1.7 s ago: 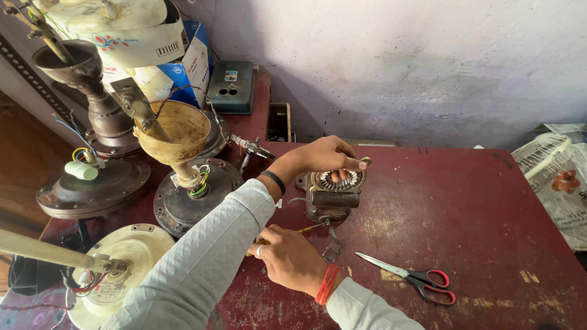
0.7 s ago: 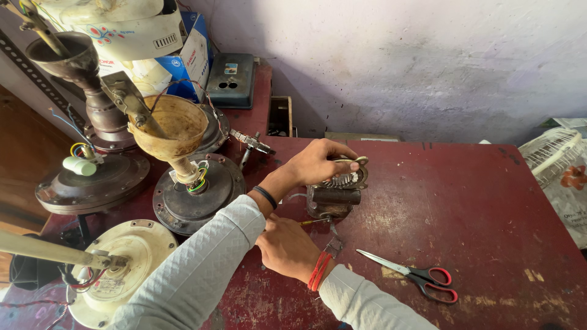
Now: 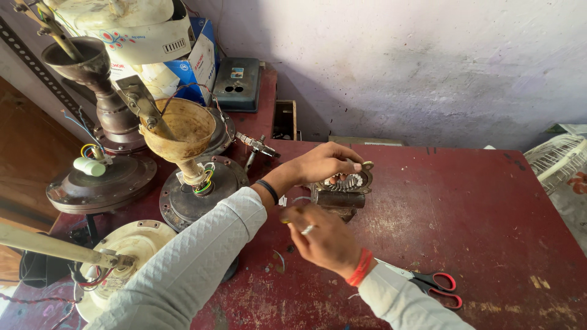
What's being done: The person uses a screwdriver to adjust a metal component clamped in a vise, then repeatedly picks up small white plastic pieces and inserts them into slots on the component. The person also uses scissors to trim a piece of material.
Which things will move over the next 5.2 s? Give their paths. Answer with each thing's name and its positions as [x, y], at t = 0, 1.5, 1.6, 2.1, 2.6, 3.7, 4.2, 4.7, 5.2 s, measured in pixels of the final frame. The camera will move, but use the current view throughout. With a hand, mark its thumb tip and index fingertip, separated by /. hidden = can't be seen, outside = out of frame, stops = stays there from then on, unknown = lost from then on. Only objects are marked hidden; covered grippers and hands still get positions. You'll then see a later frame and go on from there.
yellow screwdriver: [286, 221] [376, 224] [374, 223] [386, 228] [417, 230] [417, 230] [410, 229] [422, 219] [329, 248]
left hand: [360, 168]/[364, 166] [364, 169]/[366, 169] [363, 169]/[365, 168] [363, 171]/[367, 170] [361, 166]/[364, 166] [361, 167]/[363, 166] [361, 163]/[368, 163] [348, 158]/[353, 159] [353, 158]/[358, 160]
right hand: [290, 225]/[287, 218] [391, 230]/[395, 216] [387, 232]/[388, 219] [411, 234]/[410, 226] [355, 226]/[360, 223] [341, 232]/[345, 230] [422, 241]/[426, 236] [450, 238]/[423, 225] [336, 264]/[328, 242]

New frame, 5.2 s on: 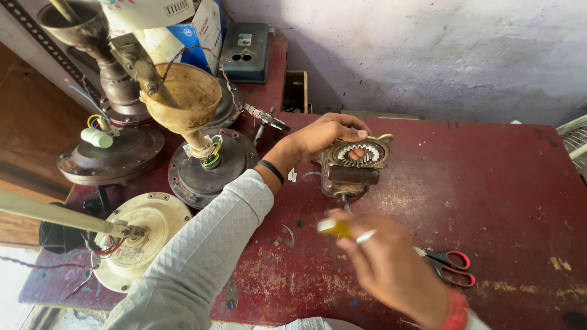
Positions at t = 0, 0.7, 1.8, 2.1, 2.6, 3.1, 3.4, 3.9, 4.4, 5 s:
yellow screwdriver: [338, 225] [268, 209] [264, 203] [268, 203] [276, 196] [282, 192] [280, 192] [286, 213] [283, 214] [324, 206]
metal vise: [348, 178] [348, 178] [348, 178] [348, 178] [348, 178] [348, 178] [348, 178] [346, 172] [346, 173] [337, 169]
left hand: [365, 134]/[370, 136] [369, 140]/[372, 143] [370, 142]/[373, 144] [369, 143]/[373, 144] [369, 143]/[373, 143] [356, 145]/[370, 129] [308, 133]/[326, 115] [306, 180]/[308, 159] [336, 200]/[336, 169] [348, 196]/[334, 159]
right hand: [344, 242]/[336, 220] [273, 217]/[270, 207] [275, 211]/[267, 195] [281, 210]/[276, 200] [273, 205]/[280, 195] [277, 201]/[285, 200] [271, 201]/[285, 199] [280, 225]/[291, 219] [286, 227]/[289, 210] [265, 240]/[268, 235]

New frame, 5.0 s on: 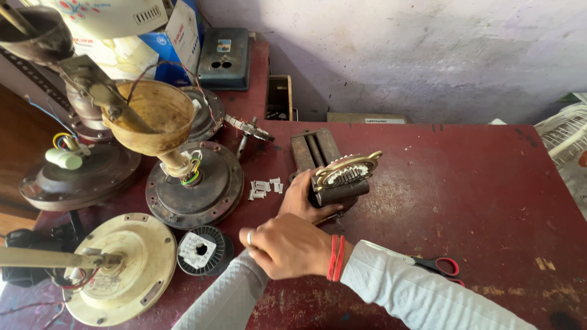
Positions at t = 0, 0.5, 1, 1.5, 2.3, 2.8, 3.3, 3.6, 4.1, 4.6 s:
yellow screwdriver: [317, 223] [302, 227] [285, 232] [290, 224] [319, 222] [410, 242] [483, 258] [439, 247] stops
brass-framed motor stator: [347, 171] [351, 173] [354, 173] [355, 171] [351, 171] [357, 171] [355, 168] [361, 171] [351, 155] [351, 182]
metal vise: [330, 180] [335, 180] [338, 181] [338, 180] [334, 182] [337, 179] [339, 175] [346, 181] [346, 168] [344, 150]
left hand: [341, 207]/[327, 169] [343, 212]/[336, 176] [344, 215]/[336, 173] [334, 211]/[324, 177] [347, 204]/[337, 168] [350, 195]/[340, 168] [349, 188]/[340, 170] [334, 187]/[338, 163] [319, 151]/[330, 155] [324, 171]/[335, 171]
right hand: [256, 257]/[259, 252] [256, 252]/[285, 251] [258, 248]/[278, 245] [266, 231]/[285, 241] [241, 238]/[259, 237] [247, 285]/[265, 277] [406, 211]/[419, 212] [374, 207]/[382, 160] [378, 141]/[363, 140] [381, 167]/[371, 171]

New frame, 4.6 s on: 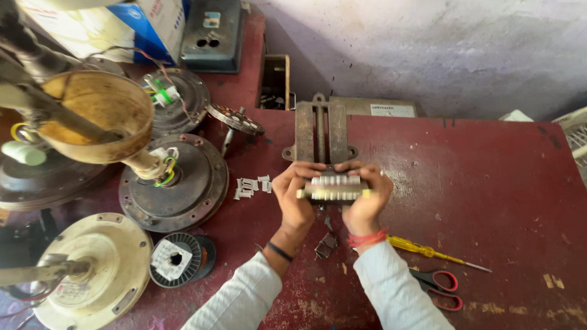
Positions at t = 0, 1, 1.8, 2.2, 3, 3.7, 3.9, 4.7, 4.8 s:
brass-framed motor stator: [334, 189] [335, 190] [332, 167] [333, 165] [324, 158] [328, 162] [325, 175] [330, 160] [330, 160]
metal vise: [324, 156] [326, 155] [324, 184] [327, 185] [321, 180] [321, 181] [318, 190] [320, 177] [320, 177]
small dark brown scrap: [326, 246] [326, 246] [326, 246] [326, 246] [326, 246] [326, 246] [326, 246] [309, 285] [319, 286]
left hand: [303, 178]/[315, 178] [303, 180]/[317, 175] [297, 168]/[310, 167] [297, 174]/[311, 164] [289, 168]/[299, 158] [272, 204]/[273, 192] [268, 213]/[270, 202] stops
right hand: [366, 173]/[356, 177] [367, 178]/[359, 177] [370, 161]/[355, 156] [374, 165]/[359, 155] [364, 158]/[353, 152] [372, 163]/[357, 159] [368, 176]/[351, 174] [311, 271]/[312, 253] [319, 267]/[319, 249]

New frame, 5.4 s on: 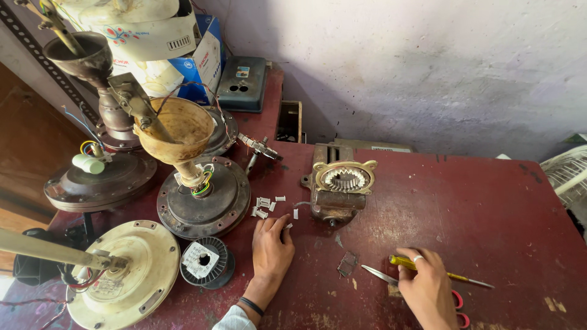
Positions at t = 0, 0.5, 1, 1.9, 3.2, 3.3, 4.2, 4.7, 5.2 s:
red and black scissors: [400, 283] [426, 297] [392, 304] [388, 273] [363, 257] [366, 261] [368, 261] [371, 266] [369, 266]
small white plastic piece: [290, 225] hidden hidden [303, 247] [301, 252] stops
left hand: [286, 228]/[288, 216] [294, 237]/[295, 231] [293, 232]/[299, 229] [297, 255]/[300, 249] [298, 236]/[290, 228] [299, 245]/[287, 237] [309, 245]/[294, 233] [309, 243]/[300, 231] [308, 248]/[289, 232]
right hand: [403, 269]/[400, 252] [375, 279]/[373, 268] [339, 278]/[335, 265] [333, 250]/[332, 245] [318, 249]/[310, 241] [318, 253]/[312, 246] [330, 266]/[315, 251] [331, 272]/[315, 255] [329, 266]/[314, 250]

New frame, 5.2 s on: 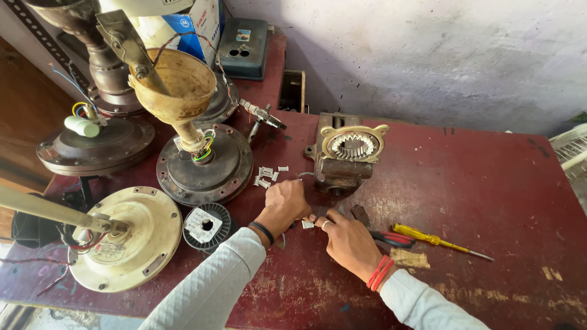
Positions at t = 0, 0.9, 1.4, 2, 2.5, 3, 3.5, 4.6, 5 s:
red and black scissors: [375, 237] [377, 248] [379, 251] [383, 255] [377, 243] [378, 247] [378, 245] [378, 251] [375, 246]
small white plastic piece: [307, 224] [310, 222] [310, 216] [307, 213] [310, 211] [319, 213] [313, 211] [301, 215] [308, 220]
left hand: [314, 218]/[295, 202] [312, 211]/[306, 206] [307, 215]/[312, 208] [308, 214]/[307, 205] [313, 219]/[300, 205] [315, 215]/[304, 208] [314, 217]/[298, 207] [297, 222]/[297, 213] [305, 213]/[303, 208]
right hand: [335, 236]/[320, 220] [335, 243]/[326, 231] [334, 242]/[330, 234] [339, 235]/[332, 222] [334, 232]/[321, 218] [336, 236]/[326, 215] [338, 236]/[325, 216] [334, 237]/[329, 220] [331, 235]/[323, 222]

